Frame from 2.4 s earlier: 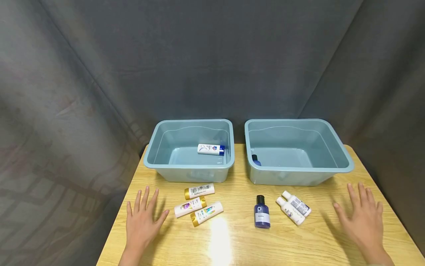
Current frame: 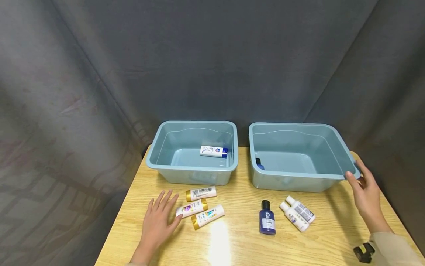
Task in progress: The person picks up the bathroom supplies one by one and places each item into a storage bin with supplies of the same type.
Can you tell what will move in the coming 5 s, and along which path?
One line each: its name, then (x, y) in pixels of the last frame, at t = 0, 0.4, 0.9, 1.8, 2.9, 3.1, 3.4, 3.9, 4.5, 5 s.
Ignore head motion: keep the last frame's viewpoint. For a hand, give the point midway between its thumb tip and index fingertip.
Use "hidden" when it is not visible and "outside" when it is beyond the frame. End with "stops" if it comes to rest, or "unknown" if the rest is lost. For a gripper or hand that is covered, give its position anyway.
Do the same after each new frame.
left hand: (181, 207) (189, 206) (202, 207) (226, 206) (257, 217) (261, 218) (267, 222) (275, 229) stops

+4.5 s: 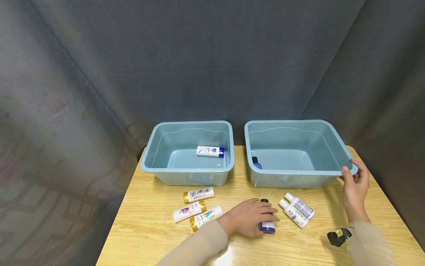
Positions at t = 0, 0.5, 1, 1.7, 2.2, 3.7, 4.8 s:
dark blue bottle with black cap: (266, 217) (266, 218) (266, 219) (266, 223) (268, 222) (279, 203) (285, 172)
left hand: (276, 231) (274, 230) (273, 228) (272, 227) (274, 226) (285, 205) (292, 174)

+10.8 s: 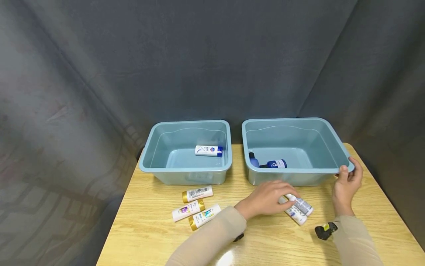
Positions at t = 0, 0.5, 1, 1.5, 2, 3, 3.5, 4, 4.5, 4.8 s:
left hand: (302, 203) (301, 205) (303, 207) (304, 210) (301, 212) (298, 217) (297, 217) (297, 214) stops

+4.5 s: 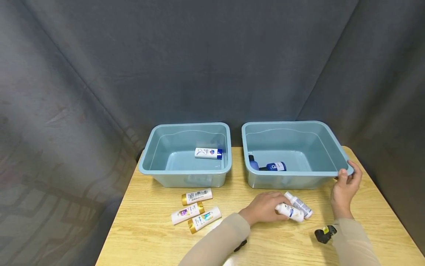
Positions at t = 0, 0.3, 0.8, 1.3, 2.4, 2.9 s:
small white bottle with white cap: (287, 211) (289, 212) (293, 207) (295, 198) (294, 177) (290, 164)
left hand: (294, 214) (296, 215) (299, 211) (302, 201) (300, 180) (298, 167)

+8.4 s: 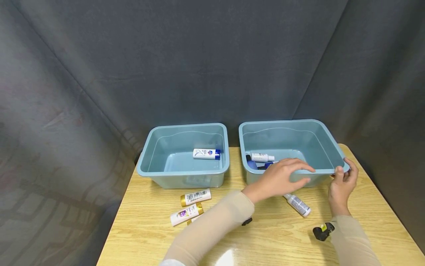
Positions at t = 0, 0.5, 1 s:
left hand: (317, 177) (317, 188) (315, 199)

